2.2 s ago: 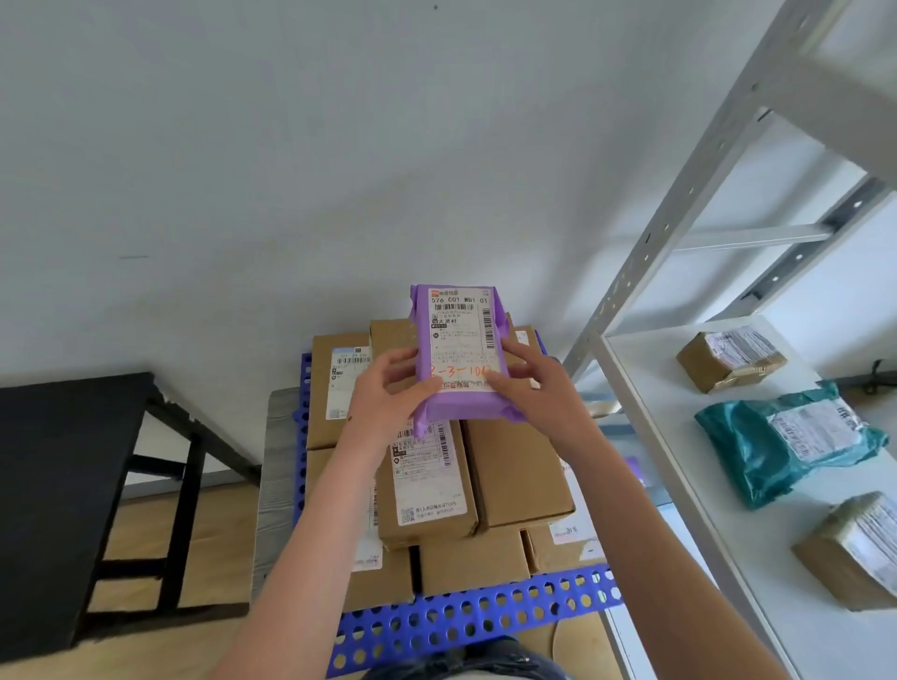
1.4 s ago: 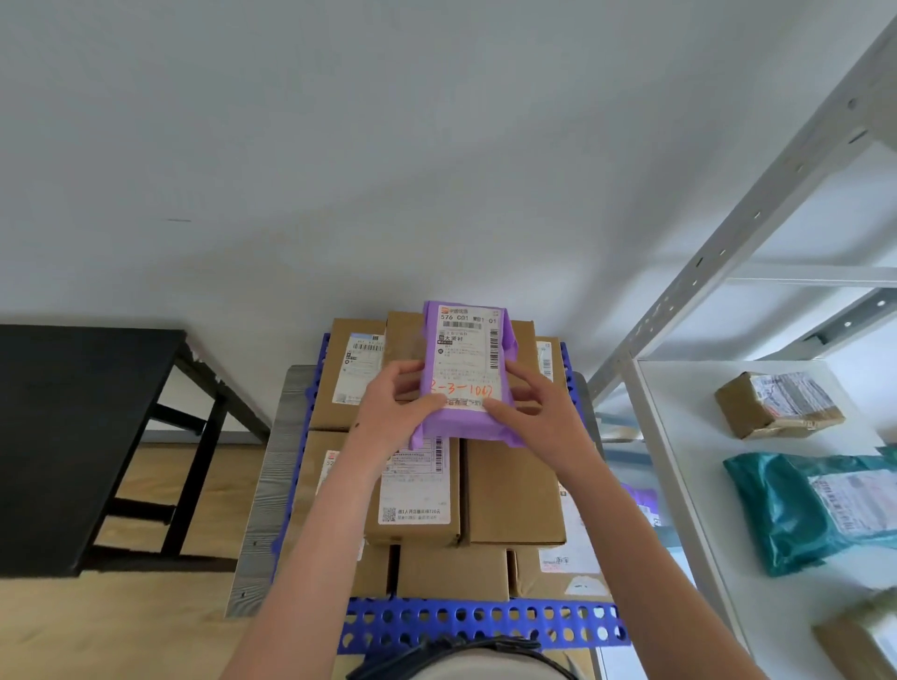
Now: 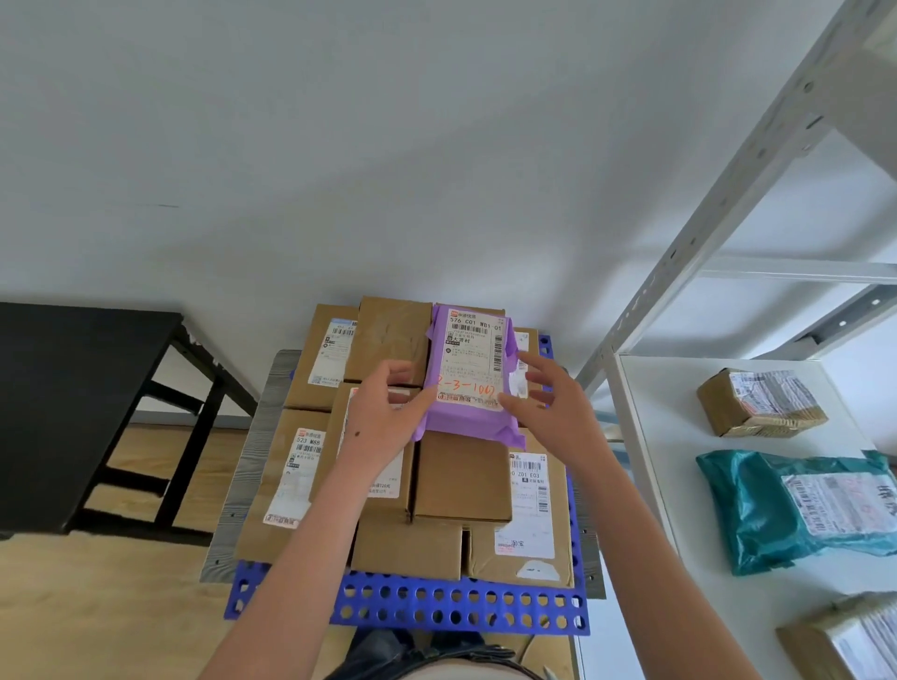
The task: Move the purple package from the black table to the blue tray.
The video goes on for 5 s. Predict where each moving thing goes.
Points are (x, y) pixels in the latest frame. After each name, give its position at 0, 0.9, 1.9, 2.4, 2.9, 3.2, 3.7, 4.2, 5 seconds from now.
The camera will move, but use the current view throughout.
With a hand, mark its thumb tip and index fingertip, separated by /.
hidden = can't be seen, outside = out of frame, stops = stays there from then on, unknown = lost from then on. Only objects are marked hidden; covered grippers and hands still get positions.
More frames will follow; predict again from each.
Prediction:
left hand: (435, 385)/(414, 361) (277, 446)/(280, 441) outside outside outside outside outside outside outside
right hand: (499, 393)/(520, 349) (351, 432)/(338, 397) outside outside outside outside outside outside outside

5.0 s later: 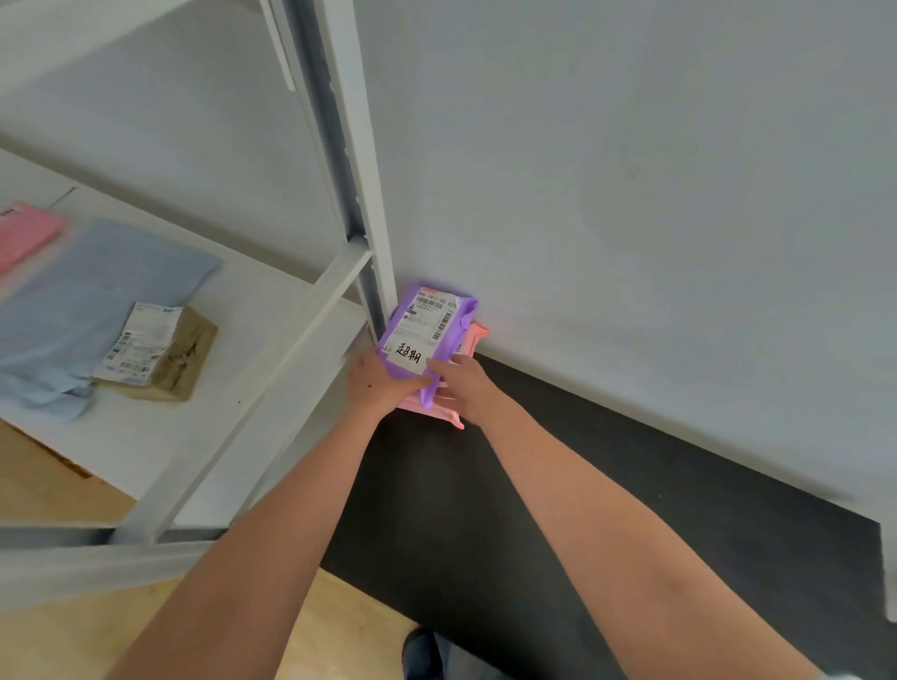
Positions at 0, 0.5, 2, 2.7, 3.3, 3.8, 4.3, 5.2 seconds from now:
purple package with black handwriting: (425, 336) (438, 358) outside hidden outside outside outside outside
left hand: (431, 374)/(386, 348) (410, 370)/(405, 370) outside unknown
right hand: (425, 366)/(435, 360) (450, 396)/(461, 379) outside unknown

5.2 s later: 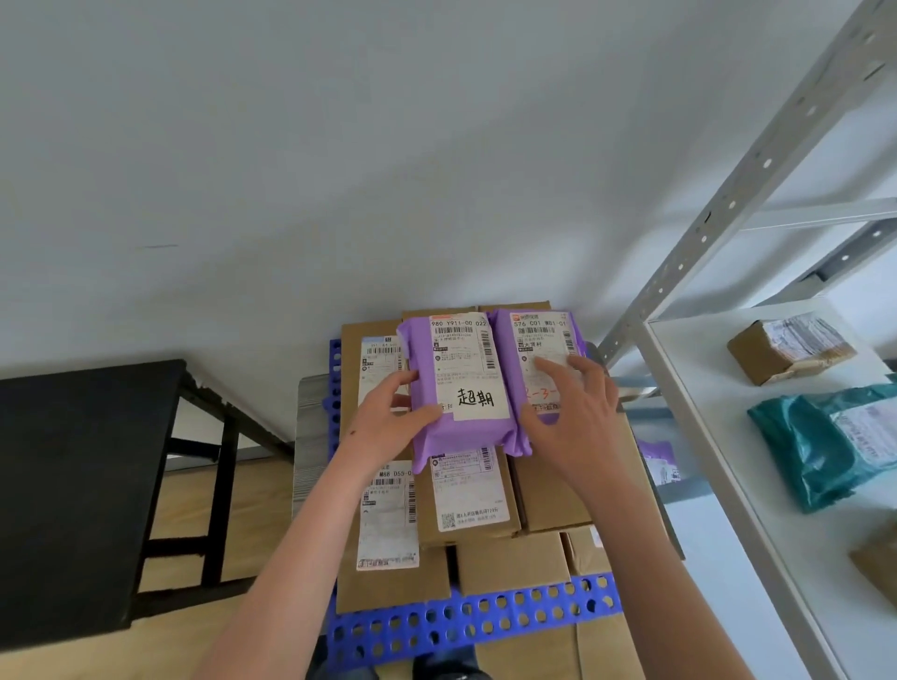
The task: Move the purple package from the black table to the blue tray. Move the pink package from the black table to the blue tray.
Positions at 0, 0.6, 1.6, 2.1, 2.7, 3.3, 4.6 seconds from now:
purple package with black handwriting: (461, 381) (457, 380) (485, 353) stops
left hand: (440, 405)/(423, 370) (436, 404)/(412, 374) (172, 454)/(171, 443) outside outside outside outside
right hand: (525, 402)/(542, 355) (525, 404)/(547, 344) (319, 433)/(287, 408) (5, 598)/outside outside outside outside

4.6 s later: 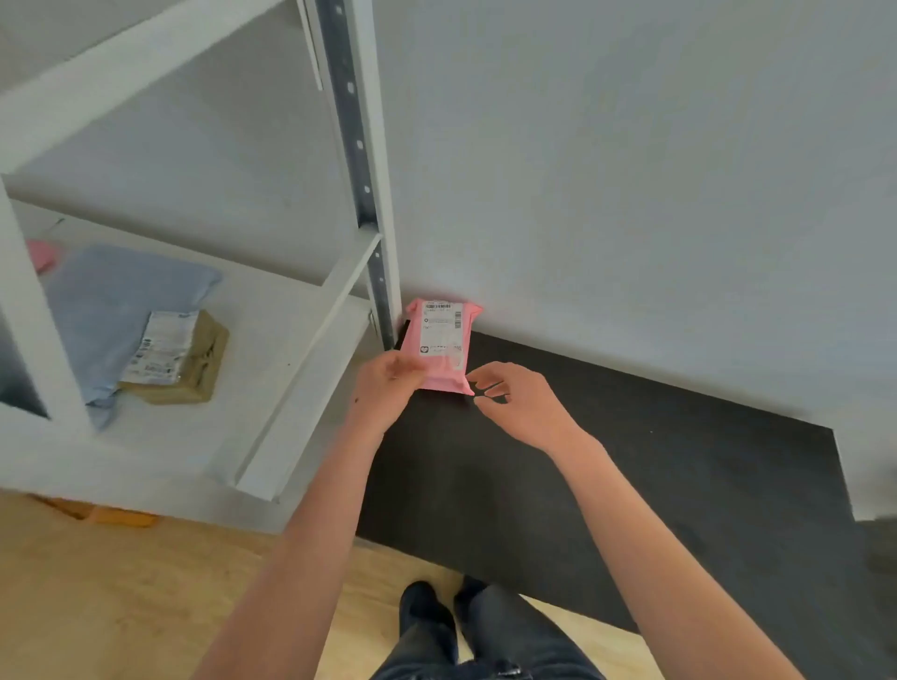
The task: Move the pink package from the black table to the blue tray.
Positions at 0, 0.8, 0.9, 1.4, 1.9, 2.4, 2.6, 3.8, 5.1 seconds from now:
pink package with white label: (439, 344) (444, 354) (449, 361) (461, 370) (499, 371) (547, 422) (576, 446) outside outside
left hand: (426, 368)/(424, 363) (434, 363)/(400, 347) (436, 369)/(409, 357) (447, 377)/(436, 375) (484, 396)/(468, 379) (517, 465)/(506, 421) (543, 490)/(534, 441) outside outside
right hand: (478, 400)/(467, 379) (458, 371)/(483, 364) (461, 375)/(467, 372) (478, 393)/(488, 373) (527, 408)/(537, 378) (572, 492)/(596, 459) (599, 532)/(630, 495) outside outside

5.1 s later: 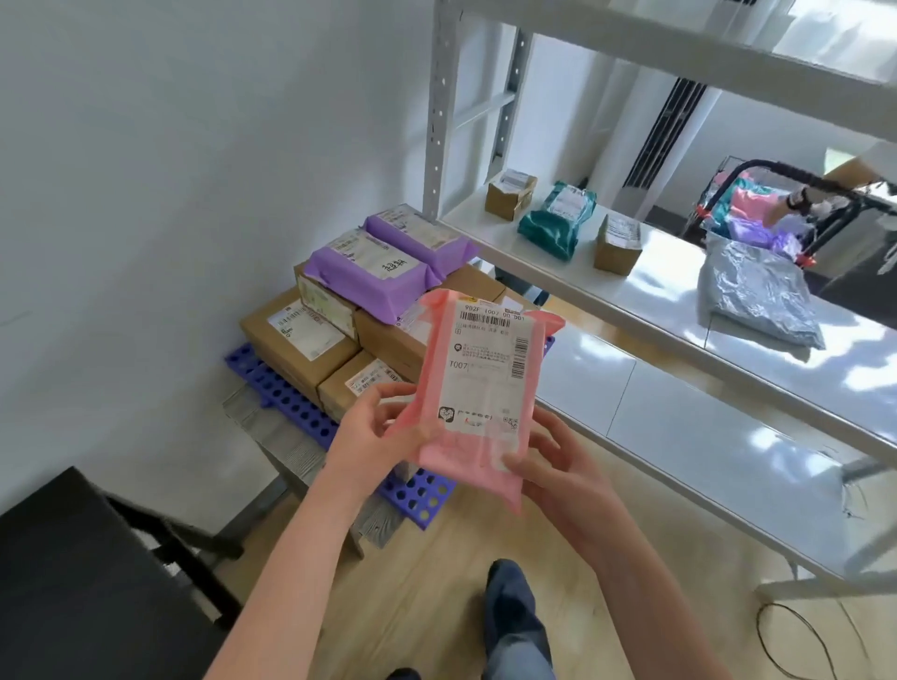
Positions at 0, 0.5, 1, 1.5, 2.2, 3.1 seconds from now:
pink package with white label: (476, 391) (498, 270) (437, 209) (404, 200) (399, 220) (389, 237)
left hand: (444, 430)/(419, 390) (493, 296)/(461, 284) (421, 231)/(422, 237) (382, 229)/(392, 231) (378, 256)/(385, 256) (369, 254)/(341, 250)
right hand: (504, 463)/(508, 410) (539, 308)/(523, 280) (482, 222)/(461, 213) (437, 206)/(427, 189) (434, 218)/(419, 209) (427, 229)/(415, 212)

